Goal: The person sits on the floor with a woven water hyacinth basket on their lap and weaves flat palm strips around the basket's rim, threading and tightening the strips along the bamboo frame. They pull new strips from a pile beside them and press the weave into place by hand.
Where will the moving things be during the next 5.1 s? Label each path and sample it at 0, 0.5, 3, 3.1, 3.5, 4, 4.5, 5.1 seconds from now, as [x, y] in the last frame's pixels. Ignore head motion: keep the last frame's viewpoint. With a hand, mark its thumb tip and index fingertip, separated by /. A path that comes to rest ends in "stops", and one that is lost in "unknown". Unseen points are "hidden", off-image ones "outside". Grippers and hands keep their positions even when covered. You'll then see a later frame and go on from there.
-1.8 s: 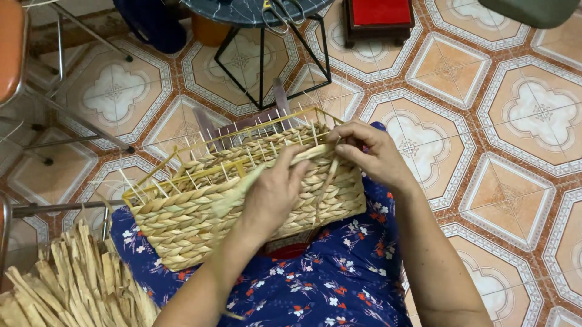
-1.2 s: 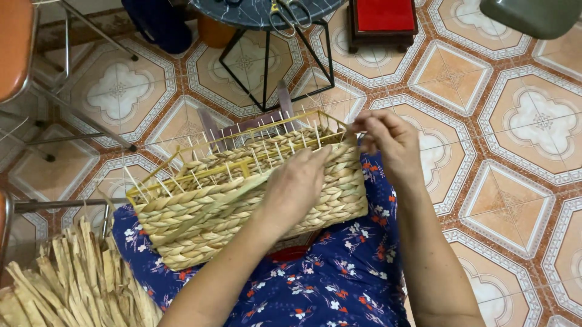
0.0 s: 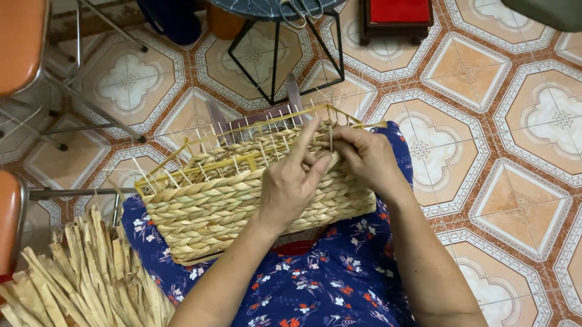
greenish water hyacinth strip: hidden [310, 186] [301, 200] [301, 197] [333, 169] hidden hidden [298, 154]
long tan water hyacinth strip: hidden hidden hidden hidden [192, 233] [191, 233] [209, 240] [133, 276]
left hand: [330, 159]/[316, 122] [297, 164]/[287, 165] unknown
right hand: [335, 145]/[328, 134] [340, 133]/[340, 132] [353, 132]/[355, 130] [351, 134]/[353, 130] [356, 144]/[359, 141] [355, 169]/[358, 163] [339, 127]/[339, 126] [319, 157]/[318, 142]

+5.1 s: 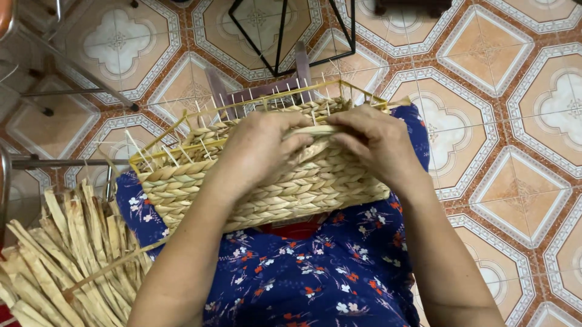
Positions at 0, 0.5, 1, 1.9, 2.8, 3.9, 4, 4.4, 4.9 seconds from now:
greenish water hyacinth strip: [314, 131] [232, 64] [209, 162] [184, 196] [297, 203] [285, 207] stops
long tan water hyacinth strip: [136, 253] [157, 266] [291, 193] [183, 170] [208, 130] [194, 202] [193, 204] [193, 209] [192, 210]
left hand: [313, 137]/[309, 128] [333, 126]/[331, 112] [301, 135]/[294, 133] [309, 147]/[310, 130] [312, 150]/[305, 123] [285, 155]/[277, 152] [285, 158]/[277, 153] [287, 172]/[282, 161] [288, 171]/[281, 160]
right hand: [336, 136]/[337, 119] [349, 117]/[348, 113] [339, 122]/[335, 117] [322, 140]/[318, 122] [327, 132]/[323, 120] [342, 132]/[331, 123] [342, 129]/[333, 117] [343, 124]/[327, 122] [341, 131]/[330, 134]

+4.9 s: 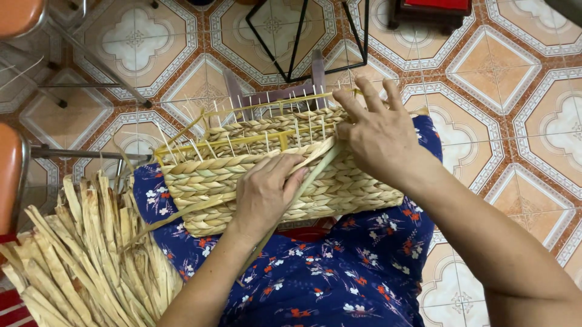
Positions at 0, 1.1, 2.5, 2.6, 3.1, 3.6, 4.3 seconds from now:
woven water hyacinth basket: [280, 168] [289, 168] [291, 165] [291, 166] [289, 167] [291, 168] [294, 165]
greenish water hyacinth strip: [309, 180] [340, 155] [303, 142] [220, 184] [210, 166] [194, 200] [301, 162]
long tan water hyacinth strip: [211, 202] [224, 195] [299, 187] [324, 161] [189, 213] [216, 87] [198, 160]
left hand: [305, 171]/[299, 160] [331, 189]/[328, 140] [285, 147]/[292, 134] [308, 167]/[301, 139] [290, 168]/[302, 141] [308, 134]/[310, 119] [273, 149]/[273, 145]
right hand: [359, 136]/[347, 139] [348, 121]/[353, 117] [333, 134]/[334, 129] [333, 132]/[336, 127] [333, 141]/[329, 126] [330, 133]/[331, 122] [324, 135]/[322, 132]

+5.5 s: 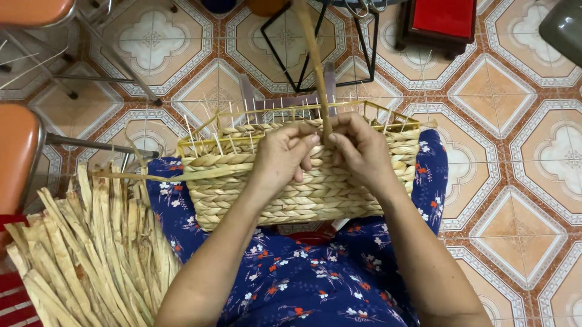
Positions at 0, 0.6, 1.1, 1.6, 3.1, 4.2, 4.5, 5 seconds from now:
greenish water hyacinth strip: [316, 64] [202, 172] [201, 188] [200, 162] hidden hidden [306, 163] [306, 163]
long tan water hyacinth strip: [205, 174] [195, 192] [196, 197] [208, 135] [266, 228] [303, 148] [299, 151] [291, 157]
left hand: [316, 144]/[320, 136] [273, 154]/[273, 151] [289, 166]/[288, 147] [297, 171]/[288, 149] [313, 155]/[304, 145] [308, 155]/[302, 143] [298, 156]/[292, 144] [285, 162]/[285, 161]
right hand: [332, 138]/[329, 126] [317, 141]/[315, 137] [330, 135]/[326, 125] [308, 143]/[311, 129] [313, 143]/[306, 145] [321, 121]/[320, 121] [312, 132]/[304, 128] [307, 147]/[302, 149]

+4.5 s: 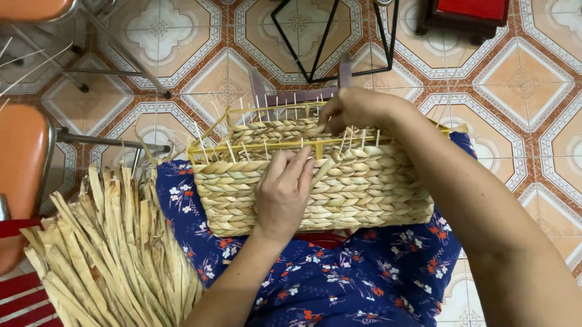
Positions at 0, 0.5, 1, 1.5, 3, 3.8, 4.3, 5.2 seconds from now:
woven water hyacinth basket: [314, 175] [312, 174] [316, 177] [322, 174] [331, 170] stops
greenish water hyacinth strip: [323, 169] [323, 169] [323, 169] [294, 229] [311, 218] [327, 134] [337, 82] [303, 150]
long tan water hyacinth strip: [314, 154] [307, 162] [242, 238] [221, 195] [249, 166] [205, 174] [219, 168] [211, 207]
left hand: [314, 161]/[308, 149] [300, 166]/[300, 165] outside [23, 258]/[43, 269] [272, 183]/[273, 175] [288, 167]/[291, 169] [314, 143]/[314, 134] [300, 178]/[297, 151]
right hand: [327, 132]/[319, 127] [323, 148]/[317, 149] [336, 89]/[329, 85] [339, 163]/[339, 154] [442, 164]/[438, 153] [335, 168]/[330, 146] [334, 145]/[330, 134] [324, 143]/[321, 139]

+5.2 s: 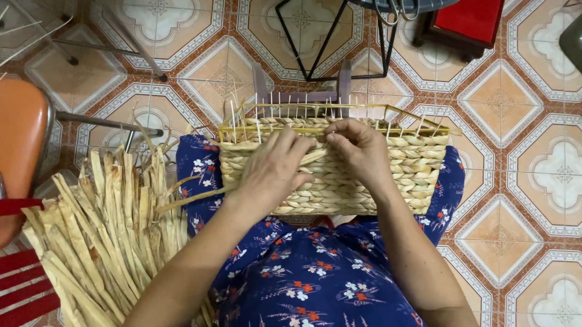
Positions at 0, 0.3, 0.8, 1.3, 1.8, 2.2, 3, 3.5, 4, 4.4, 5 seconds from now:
woven water hyacinth basket: [329, 163] [330, 163] [330, 164] [332, 165] [335, 164] [332, 163] [332, 166] [336, 165] [338, 166] [335, 171] [340, 167]
greenish water hyacinth strip: [314, 141] [217, 151] [243, 157] [268, 164] [292, 169] [295, 162] [274, 104] [276, 139] [254, 146] [258, 148] [265, 141]
long tan water hyacinth strip: [214, 193] [204, 181] [223, 97] [211, 59] [220, 152] [217, 160] [189, 186] [206, 208] [259, 171] [245, 184] [248, 177]
left hand: [305, 170]/[306, 142] [293, 159]/[295, 143] [298, 148]/[288, 143] [307, 156]/[308, 151] [282, 148]/[274, 140] [293, 172]/[283, 133] [288, 143]/[277, 133] [281, 149]/[272, 133] [214, 157]/[214, 141] [121, 176]/[119, 169] [102, 142]/[99, 143]
right hand: [331, 136]/[328, 132] [356, 122]/[346, 125] [314, 141]/[313, 136] [325, 140]/[318, 134] [309, 147]/[309, 142] [312, 138]/[313, 134] [301, 139]/[301, 131] [299, 145]/[292, 133] [303, 135]/[299, 128] [330, 142]/[325, 135] [334, 140]/[330, 133]

